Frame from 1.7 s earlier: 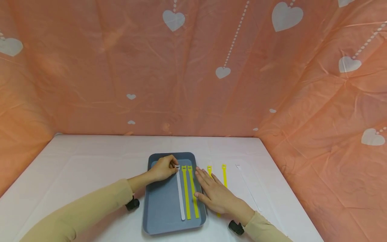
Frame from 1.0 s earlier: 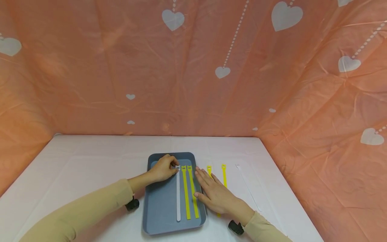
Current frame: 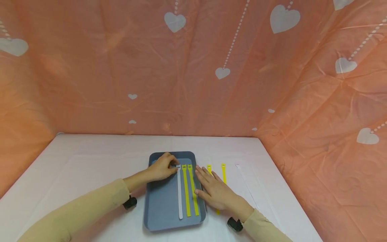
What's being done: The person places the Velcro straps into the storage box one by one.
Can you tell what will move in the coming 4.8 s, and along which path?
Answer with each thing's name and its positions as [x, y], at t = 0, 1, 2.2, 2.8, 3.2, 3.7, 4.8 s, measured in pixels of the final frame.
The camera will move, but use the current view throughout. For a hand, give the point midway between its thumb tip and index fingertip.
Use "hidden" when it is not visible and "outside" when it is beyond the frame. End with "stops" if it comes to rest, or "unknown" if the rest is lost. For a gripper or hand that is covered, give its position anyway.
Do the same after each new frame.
yellow Velcro strap: [210, 171] [210, 171] [213, 189] [213, 190] [213, 190] [211, 190] [219, 189]
left hand: [176, 167] [151, 162] [152, 166] [152, 166] unknown
right hand: [193, 180] [205, 163] [206, 166] [207, 168] [209, 167] [212, 166] [217, 162]

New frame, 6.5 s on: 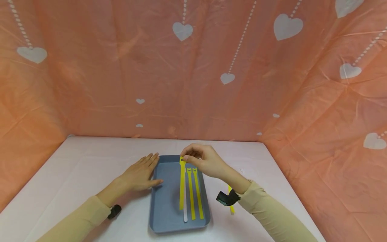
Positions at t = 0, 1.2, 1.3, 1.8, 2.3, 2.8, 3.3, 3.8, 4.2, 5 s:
yellow Velcro strap: [183, 183] [174, 195] [174, 195] [174, 195] stops
right hand: [180, 159] [173, 165] [173, 166] [173, 167] [174, 170] stops

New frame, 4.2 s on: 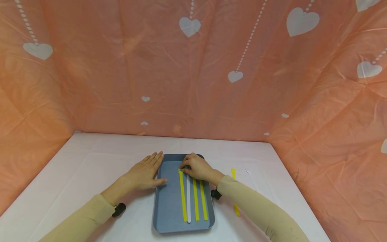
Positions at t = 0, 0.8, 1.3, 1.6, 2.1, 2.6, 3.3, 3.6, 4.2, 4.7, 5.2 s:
yellow Velcro strap: [236, 207] [236, 207] [236, 207] [236, 207] [236, 207] [236, 207] [236, 207] [244, 196] stops
right hand: [179, 170] [179, 170] [181, 166] [188, 162] [207, 159] [226, 162] [235, 168] stops

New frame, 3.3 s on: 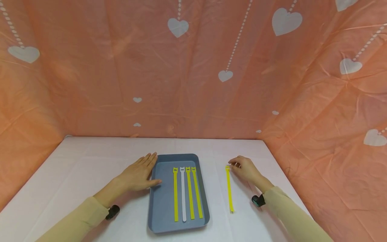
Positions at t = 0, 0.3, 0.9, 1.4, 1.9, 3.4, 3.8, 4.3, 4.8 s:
yellow Velcro strap: [229, 190] [229, 189] [230, 190] [229, 191] [228, 191] [228, 196] [228, 196] hidden [204, 188]
right hand: [228, 165] [227, 168] [226, 169] [227, 169] [228, 168] [225, 160] [222, 155] [217, 147] [206, 146]

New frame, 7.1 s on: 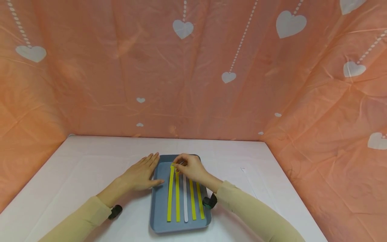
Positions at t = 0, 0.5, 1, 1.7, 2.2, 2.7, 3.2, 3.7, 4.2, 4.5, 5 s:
right hand: [171, 165] [171, 166] [169, 169] [169, 170] [169, 170] [170, 168] [171, 165] [184, 161] [207, 157] [221, 158] [238, 162]

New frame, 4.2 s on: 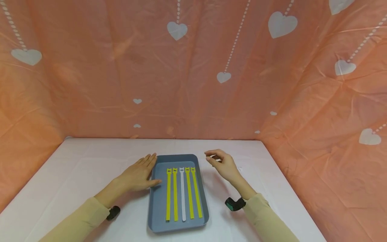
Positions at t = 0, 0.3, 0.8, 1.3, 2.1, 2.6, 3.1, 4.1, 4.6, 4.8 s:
white Velcro strap: [245, 180] [245, 180] [245, 180] [245, 180] [245, 180] [250, 188] [250, 189] [245, 184] [236, 178] [231, 175]
right hand: [204, 156] [217, 157] [234, 161] [239, 164] [239, 168] [239, 169] [239, 168] [235, 160] [227, 154] [223, 151]

